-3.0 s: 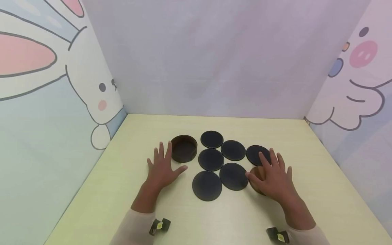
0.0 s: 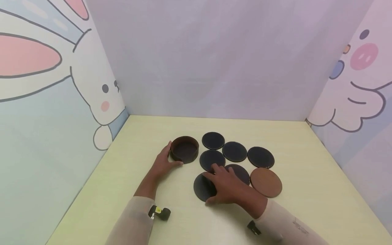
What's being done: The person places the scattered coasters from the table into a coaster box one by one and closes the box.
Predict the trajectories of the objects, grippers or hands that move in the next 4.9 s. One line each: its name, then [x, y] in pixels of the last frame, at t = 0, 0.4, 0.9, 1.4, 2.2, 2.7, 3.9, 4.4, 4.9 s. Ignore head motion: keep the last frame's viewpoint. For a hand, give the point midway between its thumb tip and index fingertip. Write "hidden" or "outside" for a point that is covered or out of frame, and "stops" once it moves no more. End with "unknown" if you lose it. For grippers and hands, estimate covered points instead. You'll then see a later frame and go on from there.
round black coaster: [208, 186] [207, 186] [206, 188] [206, 186] [207, 171] [203, 160] [182, 146] stops
right hand: [204, 191] [203, 193] [203, 192] [204, 191] [204, 174] [201, 162] [180, 148] stops

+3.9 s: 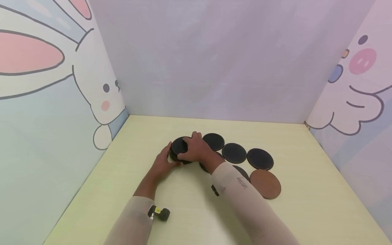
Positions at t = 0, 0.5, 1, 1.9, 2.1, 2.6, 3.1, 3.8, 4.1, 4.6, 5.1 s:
right hand: [180, 148] [181, 148] [181, 149] [193, 151] [197, 154] [201, 159] [202, 162] stops

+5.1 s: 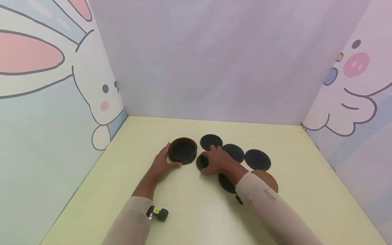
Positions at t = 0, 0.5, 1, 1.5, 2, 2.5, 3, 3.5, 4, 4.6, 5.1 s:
round black coaster: [208, 163] [208, 161] [208, 156] [209, 145] [198, 142] [186, 145] [182, 146] [183, 152] stops
right hand: [202, 165] [202, 162] [202, 156] [203, 144] [192, 143] [182, 146] [177, 147] [183, 143] [196, 137] [204, 138] [206, 141]

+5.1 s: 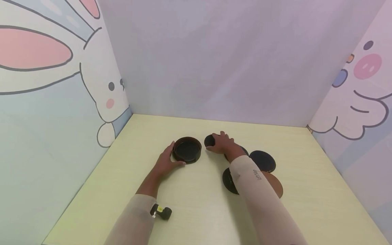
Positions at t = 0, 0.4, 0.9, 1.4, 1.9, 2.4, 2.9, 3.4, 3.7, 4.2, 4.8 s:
round black coaster: [214, 142] [215, 142] [214, 143] [213, 143] [214, 143] [216, 140] [214, 134] [204, 133] [199, 136] [191, 141] [187, 144]
right hand: [210, 141] [210, 144] [210, 145] [208, 146] [210, 145] [214, 141] [211, 135] [202, 134] [196, 138] [189, 143] [185, 146]

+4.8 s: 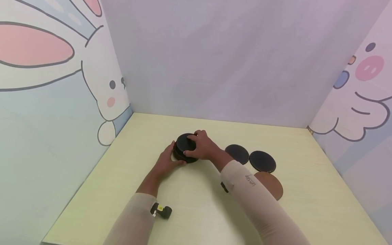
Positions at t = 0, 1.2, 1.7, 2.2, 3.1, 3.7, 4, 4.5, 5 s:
right hand: [185, 145] [200, 138] [211, 139] [221, 145] [230, 155] [233, 156] [232, 156] [231, 153] [228, 149]

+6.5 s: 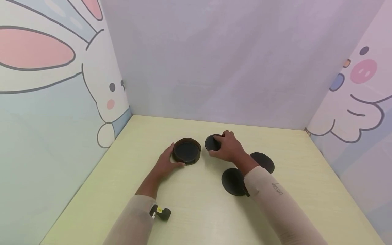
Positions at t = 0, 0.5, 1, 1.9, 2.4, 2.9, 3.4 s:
round black coaster: [216, 144] [207, 144] [197, 145] [186, 146] [187, 150] stops
right hand: [213, 145] [204, 145] [193, 146] [182, 148] [187, 143] [197, 140] [203, 148]

